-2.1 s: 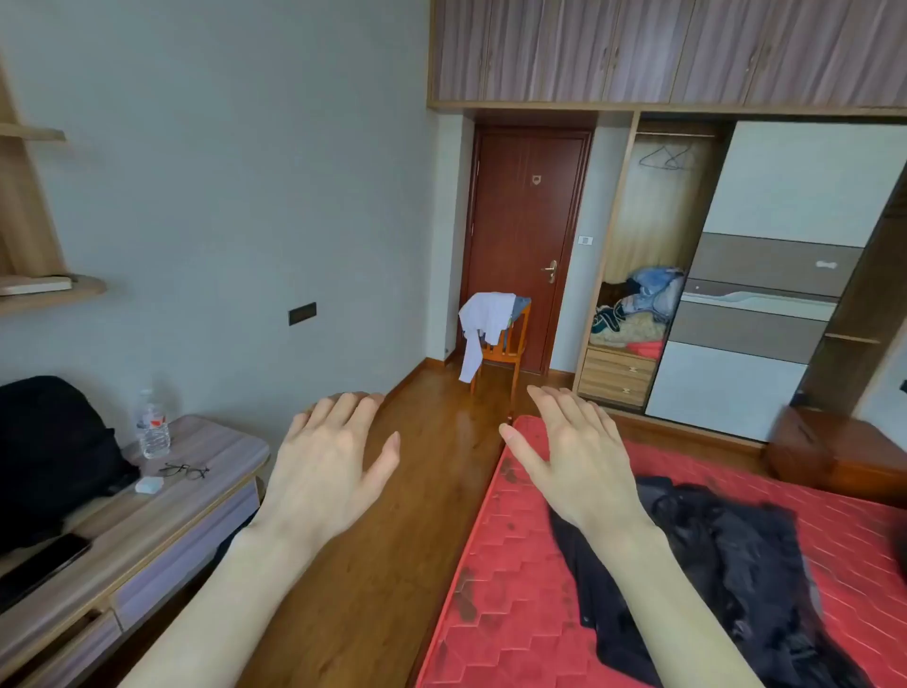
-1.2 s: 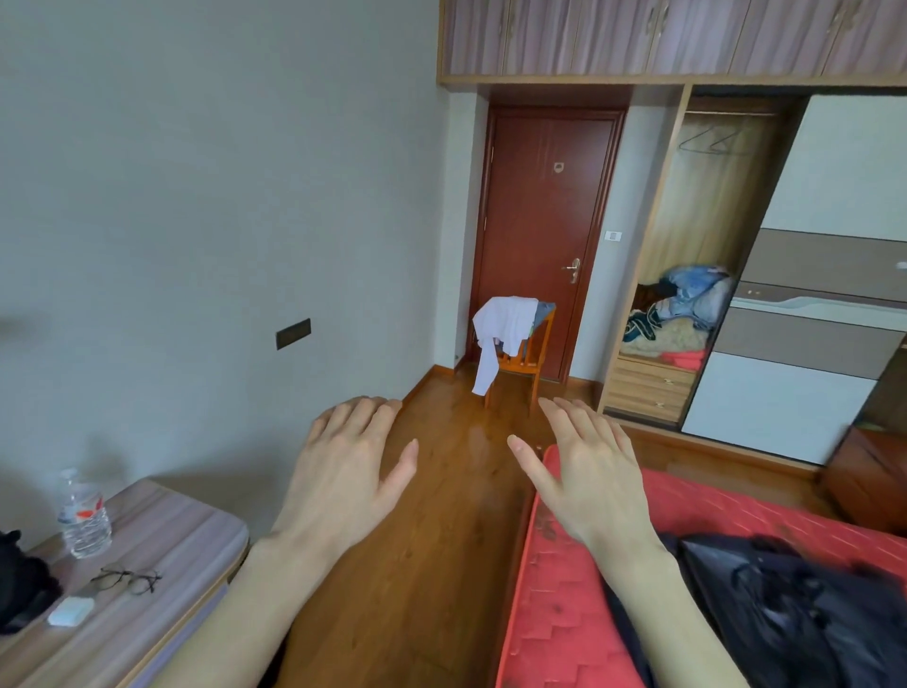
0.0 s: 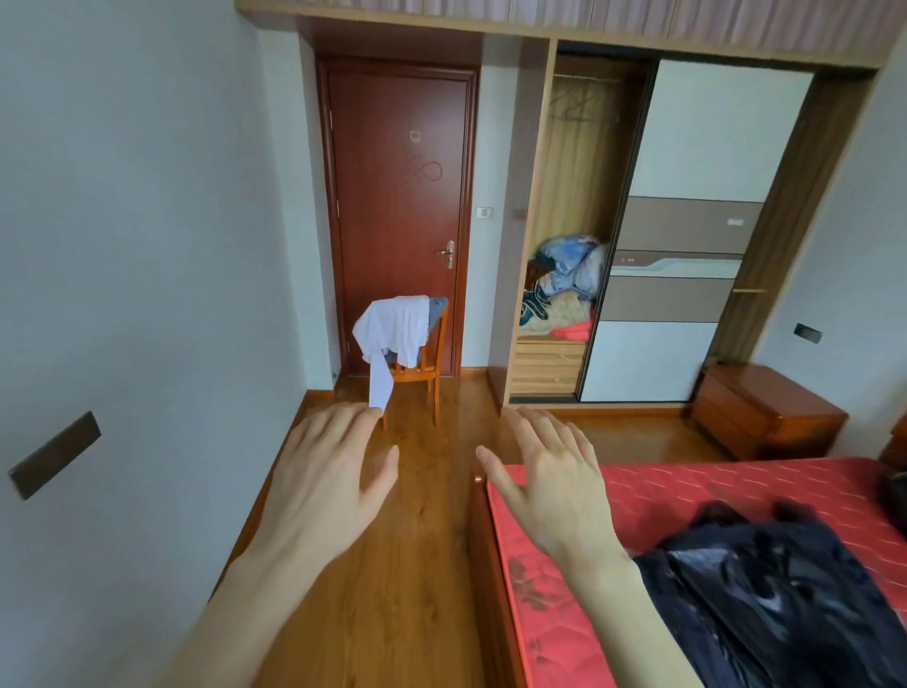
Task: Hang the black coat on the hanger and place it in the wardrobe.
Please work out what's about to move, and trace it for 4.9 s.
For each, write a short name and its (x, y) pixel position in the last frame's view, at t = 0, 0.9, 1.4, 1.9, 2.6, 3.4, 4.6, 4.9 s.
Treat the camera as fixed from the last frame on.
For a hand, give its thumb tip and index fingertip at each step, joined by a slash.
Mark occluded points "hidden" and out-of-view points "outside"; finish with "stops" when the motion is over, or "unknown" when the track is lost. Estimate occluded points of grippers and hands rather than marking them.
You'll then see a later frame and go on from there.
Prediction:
left hand: (391, 449)/(374, 425) (412, 297)/(403, 296) (414, 267)/(410, 266) (450, 257)/(447, 257) (501, 247)/(500, 245) (566, 247)/(571, 245) (692, 288)/(706, 291) (734, 301)/(750, 305)
right hand: (487, 447)/(508, 418) (465, 297)/(478, 293) (458, 271)/(470, 267) (486, 267)/(500, 266) (527, 251)/(540, 251) (584, 251)/(599, 251) (695, 296)/(711, 303) (728, 308)/(743, 319)

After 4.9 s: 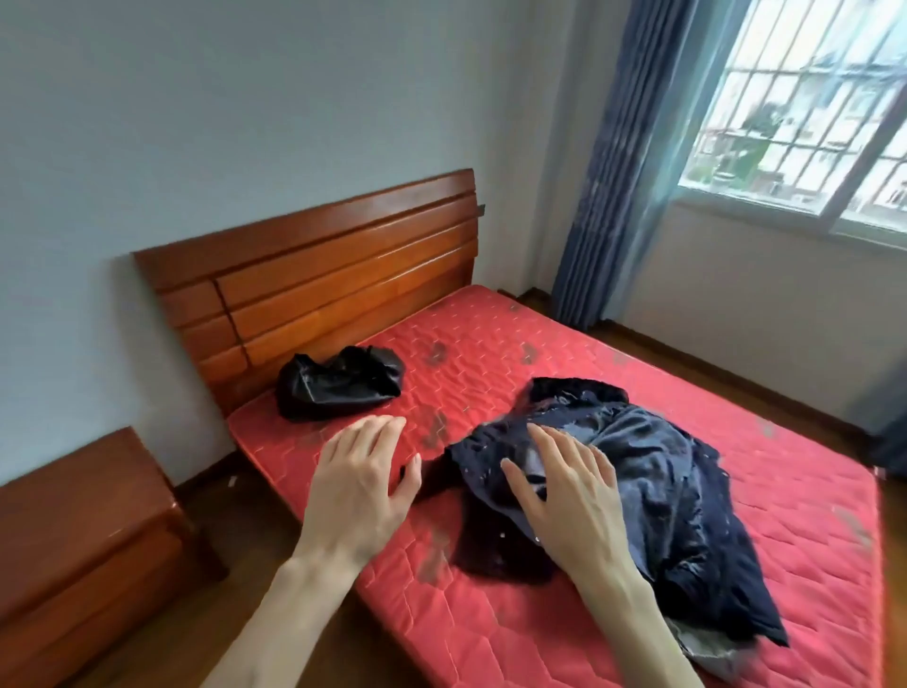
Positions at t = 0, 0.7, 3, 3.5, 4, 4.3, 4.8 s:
black coat: (645, 496) (645, 496) hidden hidden (579, 540) (578, 541) (570, 561)
left hand: (414, 456)/(399, 424) (539, 386)/(536, 372) unknown
right hand: (510, 461)/(532, 432) (633, 428)/(664, 426) unknown

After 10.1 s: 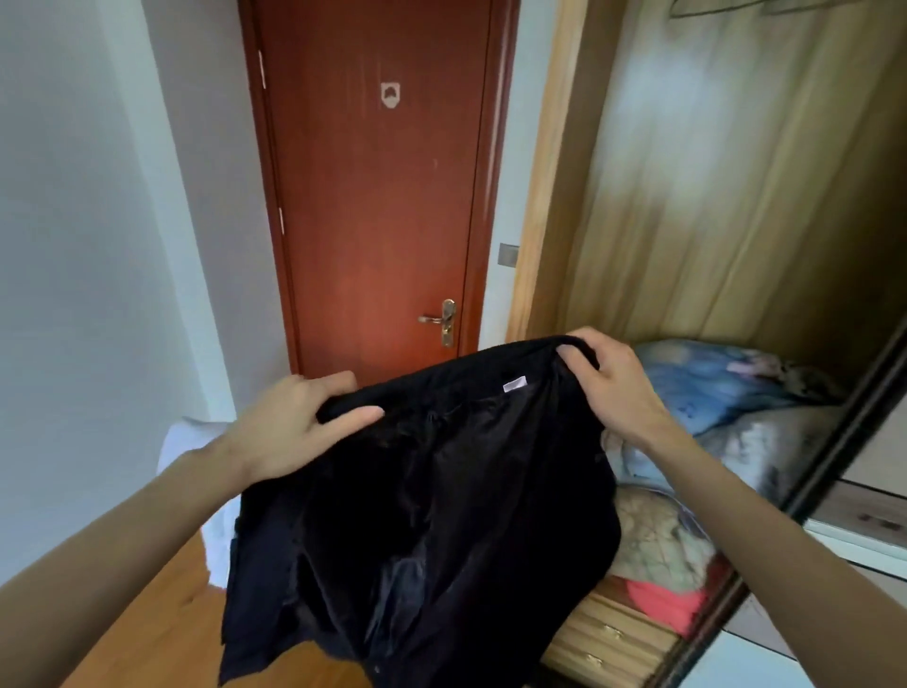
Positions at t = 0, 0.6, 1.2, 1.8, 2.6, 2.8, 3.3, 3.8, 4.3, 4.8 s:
black coat: (432, 532) (611, 446) (686, 362) (696, 359) (725, 340) (720, 317) (702, 249) (681, 218) (664, 239) (658, 254)
blue wire hanger: (716, 6) (716, 6) (716, 6) (716, 6) (716, 6) (716, 6) (716, 6) (716, 6) outside outside
left hand: (381, 407)/(350, 412) (548, 290)/(529, 313) (627, 213)/(605, 252) (666, 219)/(641, 254) (694, 210)/(690, 240) (695, 183)/(696, 214) (723, 124)/(699, 164) (704, 139)/(691, 161) (688, 145)/(667, 174) (684, 141)/(664, 169)
right hand: (561, 345)/(552, 354) (733, 319)/(734, 344) (794, 270)/(785, 285) (810, 279)/(802, 293) (831, 281)/(830, 293) (822, 265)/(818, 276) (777, 237)/(765, 233) outside outside outside

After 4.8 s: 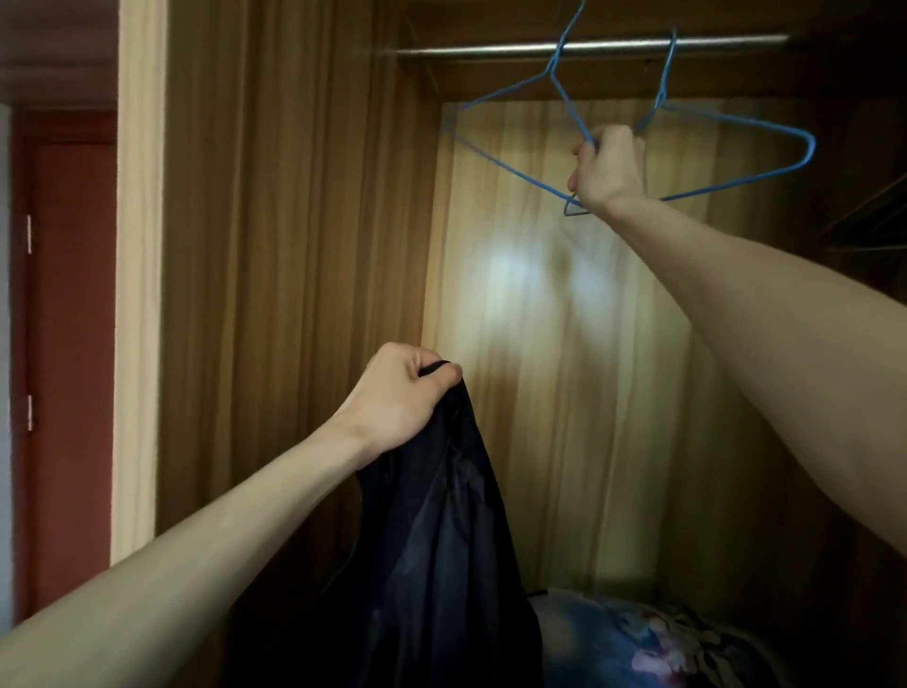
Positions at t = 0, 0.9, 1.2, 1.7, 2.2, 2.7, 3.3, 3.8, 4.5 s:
black coat: (432, 567) outside outside hidden hidden hidden hidden hidden hidden
blue wire hanger: (531, 131) (542, 433) (558, 516) outside hidden hidden hidden hidden hidden
left hand: (457, 365)/(435, 405) (429, 396)/(386, 439) (352, 429)/(295, 485) (102, 567)/(0, 671) unknown
right hand: (594, 148)/(581, 163) (549, 365)/(541, 392) (590, 445)/(584, 476) outside unknown

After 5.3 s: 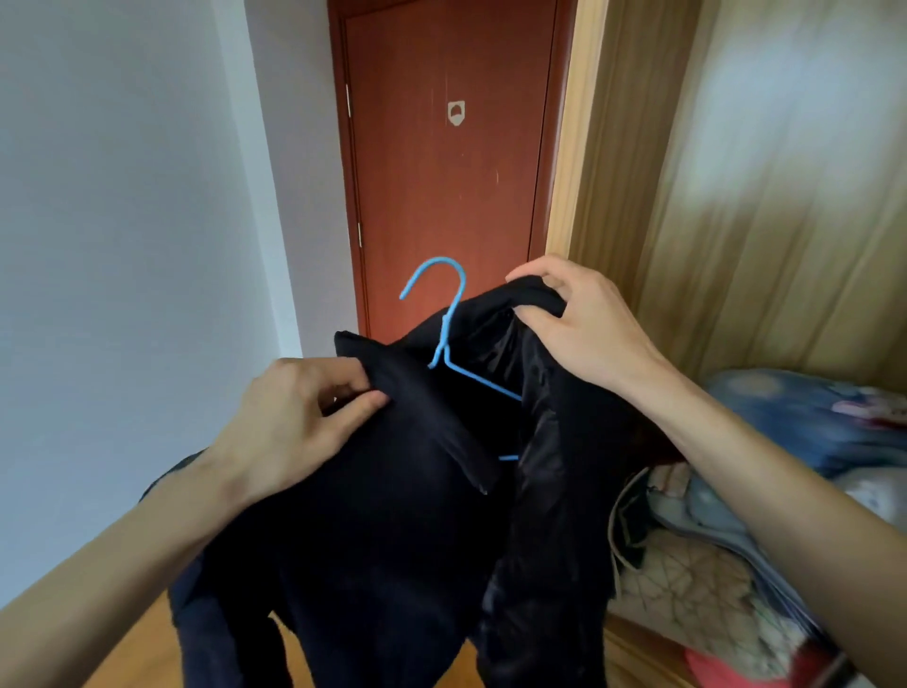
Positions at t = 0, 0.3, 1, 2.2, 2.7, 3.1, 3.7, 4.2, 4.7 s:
black coat: (411, 525) (428, 510) (480, 505) (505, 494) (660, 459) (836, 389) (900, 239) (844, 152) (842, 77)
blue wire hanger: (446, 397) (433, 334) (485, 362) (520, 360) (678, 317) (830, 224) (906, 43) outside outside
left hand: (380, 390)/(355, 408) (365, 353)/(363, 369) (330, 367)/(359, 337) (484, 333)/(445, 350) (657, 265)/(612, 291) (808, 170)/(756, 202) (863, 11)/(841, 32) (825, 8)/outside outside
right hand: (524, 304)/(507, 283) (516, 331)/(488, 320) (570, 354)/(565, 353) (588, 346)/(604, 370) (757, 298)/(755, 325) outside outside outside outside

